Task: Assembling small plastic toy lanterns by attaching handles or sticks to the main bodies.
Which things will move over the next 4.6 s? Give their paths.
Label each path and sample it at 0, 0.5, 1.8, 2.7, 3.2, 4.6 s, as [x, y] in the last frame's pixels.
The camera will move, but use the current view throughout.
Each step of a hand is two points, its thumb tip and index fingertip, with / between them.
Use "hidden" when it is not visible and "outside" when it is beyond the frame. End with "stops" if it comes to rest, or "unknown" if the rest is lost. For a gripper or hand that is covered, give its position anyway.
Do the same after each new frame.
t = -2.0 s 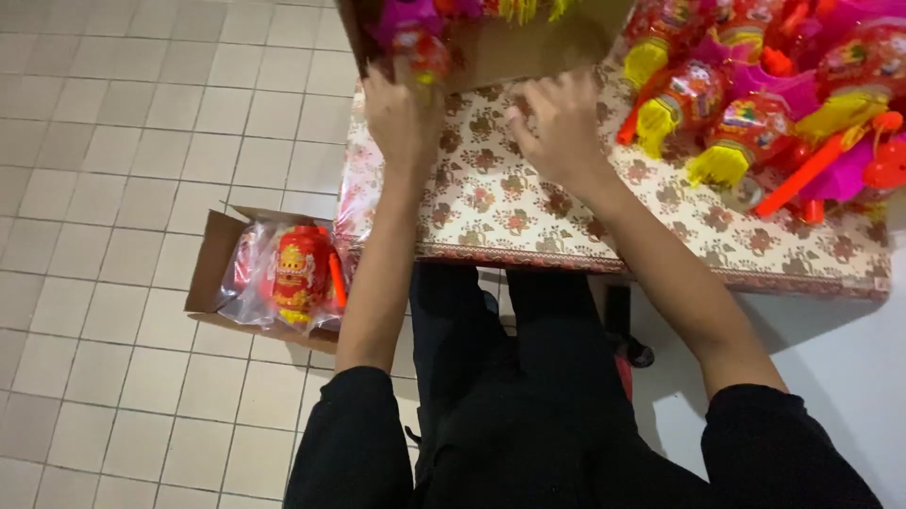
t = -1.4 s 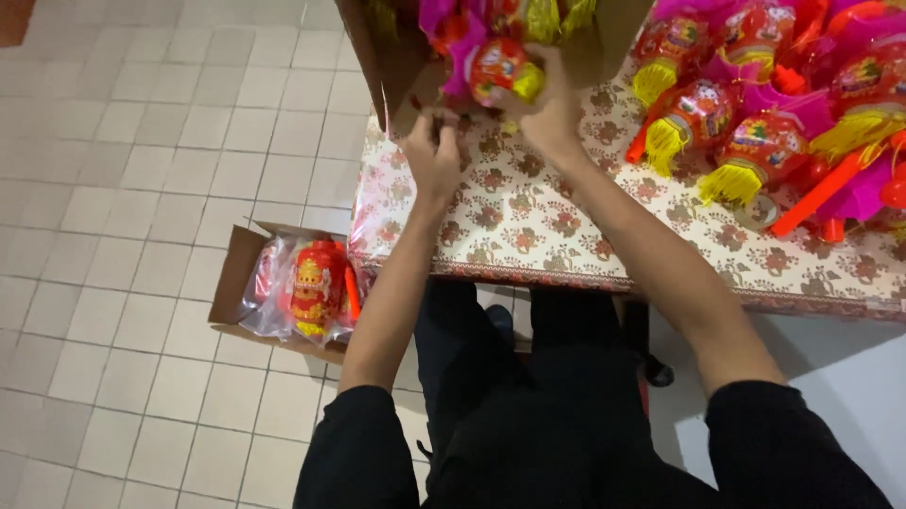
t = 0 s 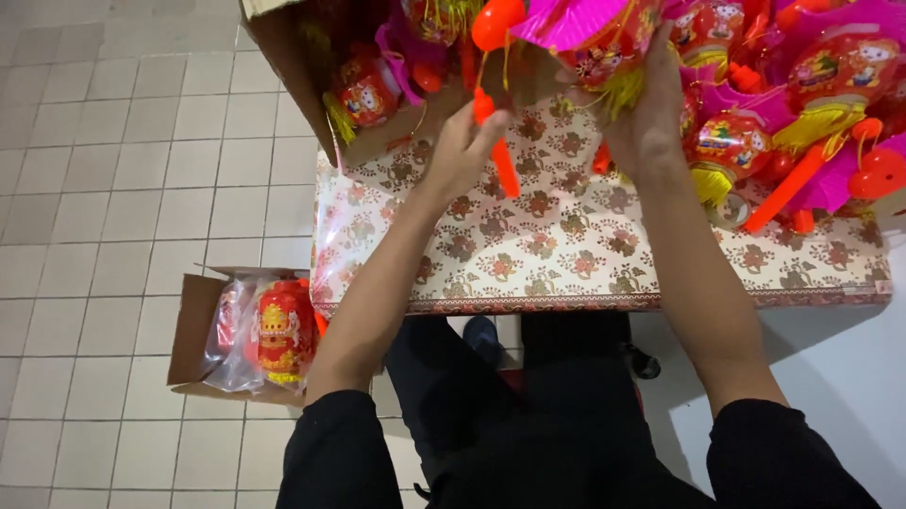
red toy lantern with pink roof and yellow tassel: [602, 35] [540, 91] [581, 105] stops
orange plastic handle tube: [497, 146] [479, 135] [516, 127] [502, 119] [502, 118] [545, 118]
left hand: [505, 115]/[510, 127] [459, 85]/[495, 97] [503, 108]/[501, 116] [494, 102]/[498, 90] [497, 100]/[501, 94] [503, 133]/[503, 143]
right hand: [662, 28]/[617, 19] [574, 77]/[566, 73] [500, 136]/[519, 126] [511, 131]/[500, 142] [515, 133]/[501, 143] [538, 122]/[534, 92]

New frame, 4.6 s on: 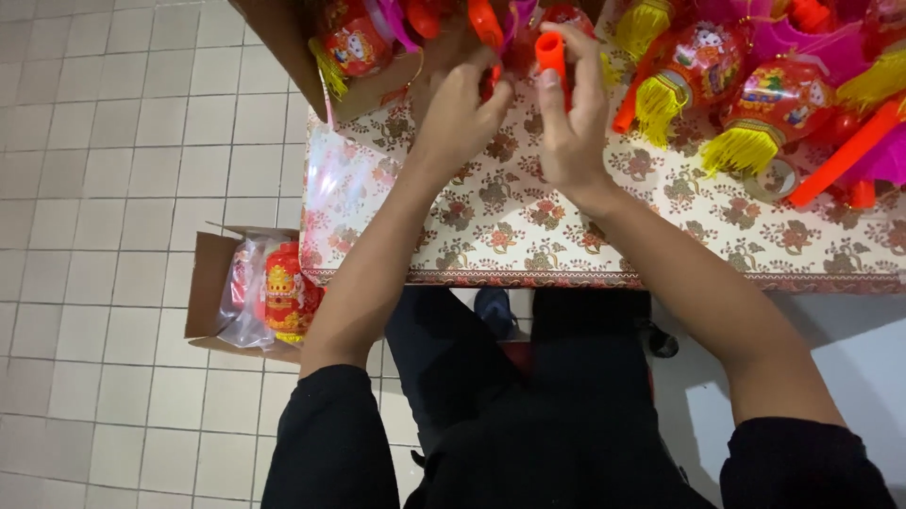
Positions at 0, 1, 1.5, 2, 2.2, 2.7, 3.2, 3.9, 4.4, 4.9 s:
orange plastic handle tube: [552, 64] [561, 115] [546, 89] [561, 99] [571, 120] [566, 135] [567, 117] [532, 69] [537, 88] [550, 85]
left hand: [507, 84]/[508, 96] [543, 120]/[547, 96] [541, 112]/[528, 76] [548, 115]/[555, 86] [559, 126]/[573, 90] [553, 127]/[567, 97] [551, 121]/[565, 97] [524, 62]/[492, 15] [516, 86]/[544, 46] [513, 85]/[539, 73]
right hand: [543, 69]/[541, 31] [555, 131]/[584, 117] [571, 108]/[568, 108] [574, 115]/[638, 39] [557, 137]/[568, 111] [544, 142]/[558, 115] [557, 138]/[568, 100] [552, 110]/[562, 83] [540, 122]/[563, 82] [569, 91]/[577, 63]

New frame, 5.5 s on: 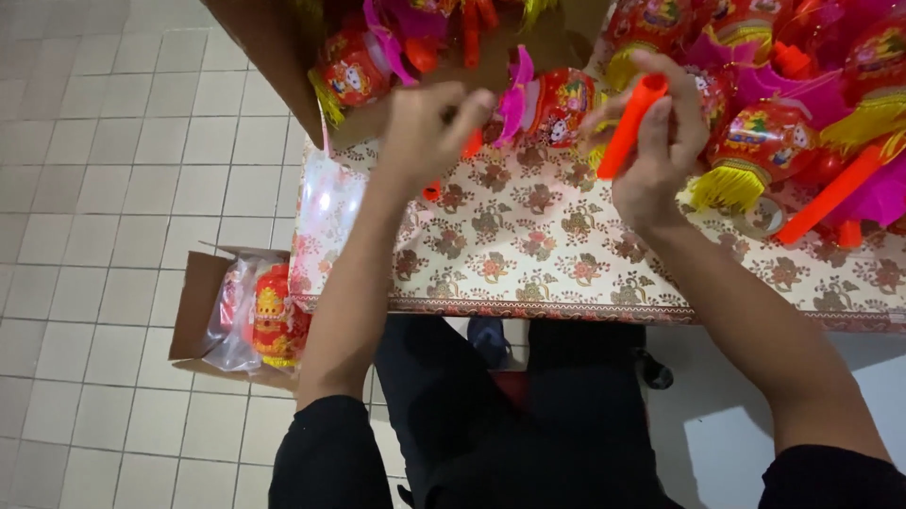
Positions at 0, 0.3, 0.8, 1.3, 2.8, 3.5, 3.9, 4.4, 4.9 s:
red toy lantern with pink roof and yellow tassel: [559, 107] [559, 107] [559, 107] [559, 107] [559, 107] [559, 107] [559, 107] [567, 89] [529, 115]
orange plastic handle tube: [631, 127] [525, 179] [555, 136] [551, 115] [551, 147] [534, 131] [532, 129] [536, 147] [588, 131]
left hand: [486, 94]/[466, 135] [463, 141]/[408, 166] [463, 112]/[448, 113] [459, 97]/[493, 73] [516, 123]/[523, 107] [507, 109]/[504, 85] [512, 107]/[508, 79] [511, 125]/[494, 59] [501, 115]/[508, 63]
right hand: [658, 99]/[634, 65] [516, 178]/[500, 150] [543, 134]/[543, 112] [544, 129]/[543, 88] [552, 124]/[536, 141] [531, 145]/[542, 117] [527, 146]/[539, 114] [550, 148]/[526, 171] [612, 121]/[581, 164]

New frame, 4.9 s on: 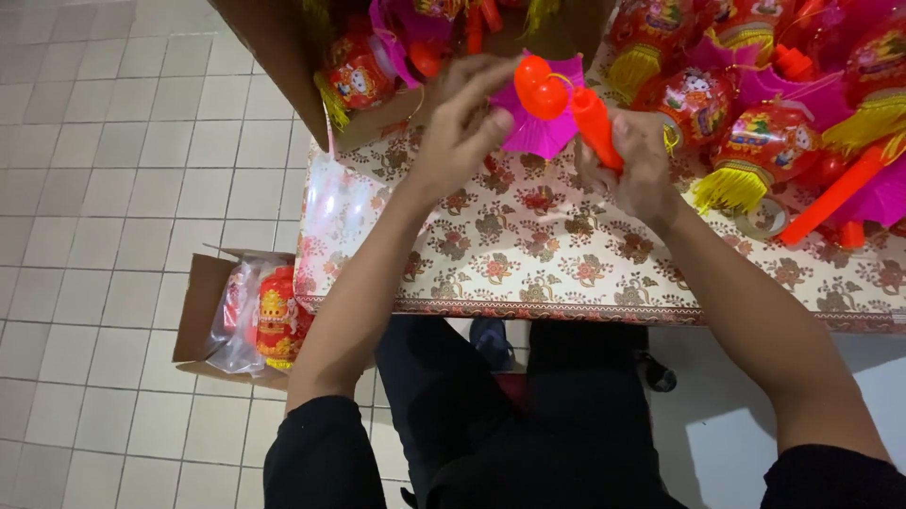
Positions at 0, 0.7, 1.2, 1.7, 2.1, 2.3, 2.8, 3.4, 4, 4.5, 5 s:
red toy lantern with pink roof and yellow tassel: [541, 113] [514, 140] [508, 148] [503, 147] [509, 143] [515, 140] [516, 134] [519, 128] [520, 120] [516, 113] [538, 111]
orange plastic handle tube: [596, 130] [596, 129] [575, 138] [571, 138] [594, 119] [582, 144] [593, 156] [614, 166] [616, 167] [612, 167] [625, 155]
left hand: [509, 114]/[516, 63] [517, 117]/[507, 70] [532, 132]/[542, 97] [548, 139]/[544, 135] [543, 143]/[530, 105] [543, 149]/[544, 97] [556, 165]/[552, 97] [540, 130]/[525, 127] [538, 127]/[528, 124] [522, 116]/[522, 116] [463, 123]/[482, 29]
right hand: [620, 121]/[588, 164] [610, 108]/[576, 116] [569, 147]/[553, 126] [578, 144]/[561, 115] [596, 126]/[584, 106] [552, 144]/[552, 115] [557, 141]/[555, 136] [578, 111]/[586, 81] [572, 112]/[584, 84] [575, 107]/[584, 83] [607, 80]/[615, 55]

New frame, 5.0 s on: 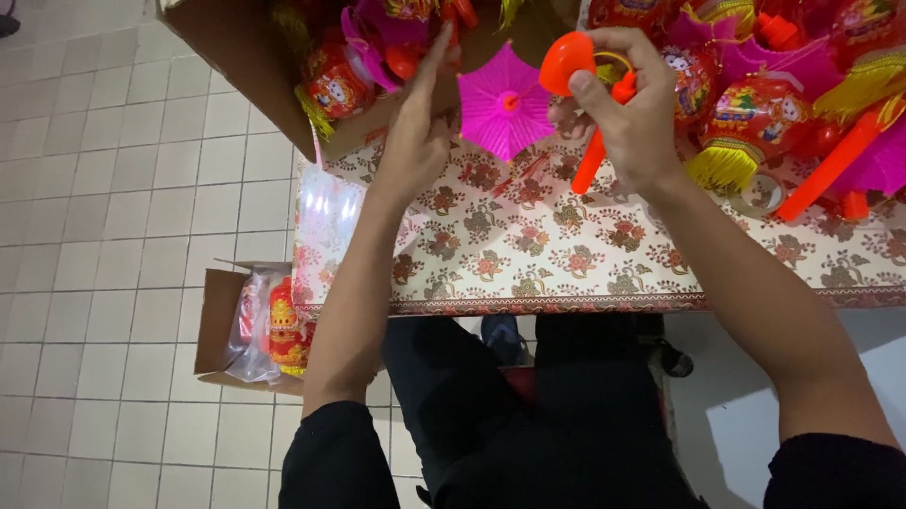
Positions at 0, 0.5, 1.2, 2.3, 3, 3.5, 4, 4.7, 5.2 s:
red toy lantern with pink roof and yellow tassel: [507, 107] [529, 126] [484, 121] [475, 107] [480, 108] [470, 108] [452, 103] [452, 105] [468, 110]
orange plastic handle tube: [597, 144] [592, 145] [586, 113] hidden hidden [510, 34] [505, 48] [502, 45] [568, 90]
left hand: [440, 124]/[445, 30] [526, 185]/[504, 107] [445, 122]/[478, 87] [446, 93]/[443, 69] [453, 116]/[448, 75] [429, 118]/[430, 70] [393, 109]/[429, 75] [394, 102]/[445, 65] [410, 106]/[472, 87]
right hand: [571, 71]/[578, 44] [600, 65]/[593, 29] [556, 81]/[592, 20] [486, 186]/[482, 137] [498, 167]/[495, 181] [513, 169]/[508, 175] [507, 157]/[498, 171] [483, 207]/[491, 215] [491, 201]/[517, 219]

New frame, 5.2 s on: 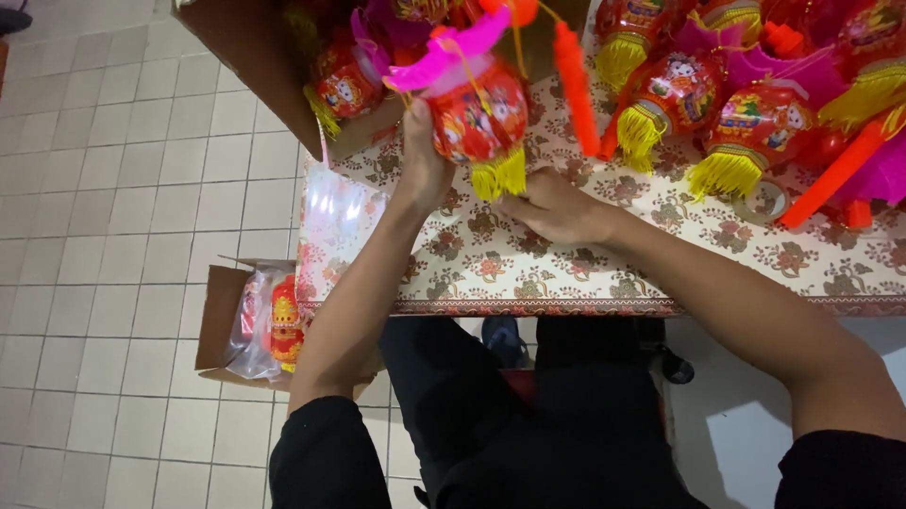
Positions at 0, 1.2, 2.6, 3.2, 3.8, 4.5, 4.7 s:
red toy lantern with pink roof and yellow tassel: [476, 110] [487, 107] [581, 58] [585, 61] [597, 60] [505, 92] [481, 86]
orange plastic handle tube: [576, 92] [517, 29] hidden hidden hidden hidden [542, 36]
left hand: [419, 105]/[480, 88] [447, 107]/[443, 90] [513, 120]/[511, 120] [486, 98]/[531, 117] [528, 128]/[530, 149] [505, 128]/[476, 60] [449, 120]/[464, 73]
right hand: [497, 201]/[522, 220] [524, 152]/[522, 169] [601, 82]/[595, 43] [611, 105]/[632, 61] [634, 92]/[647, 34] [546, 136]/[560, 81] [576, 107]/[591, 91]

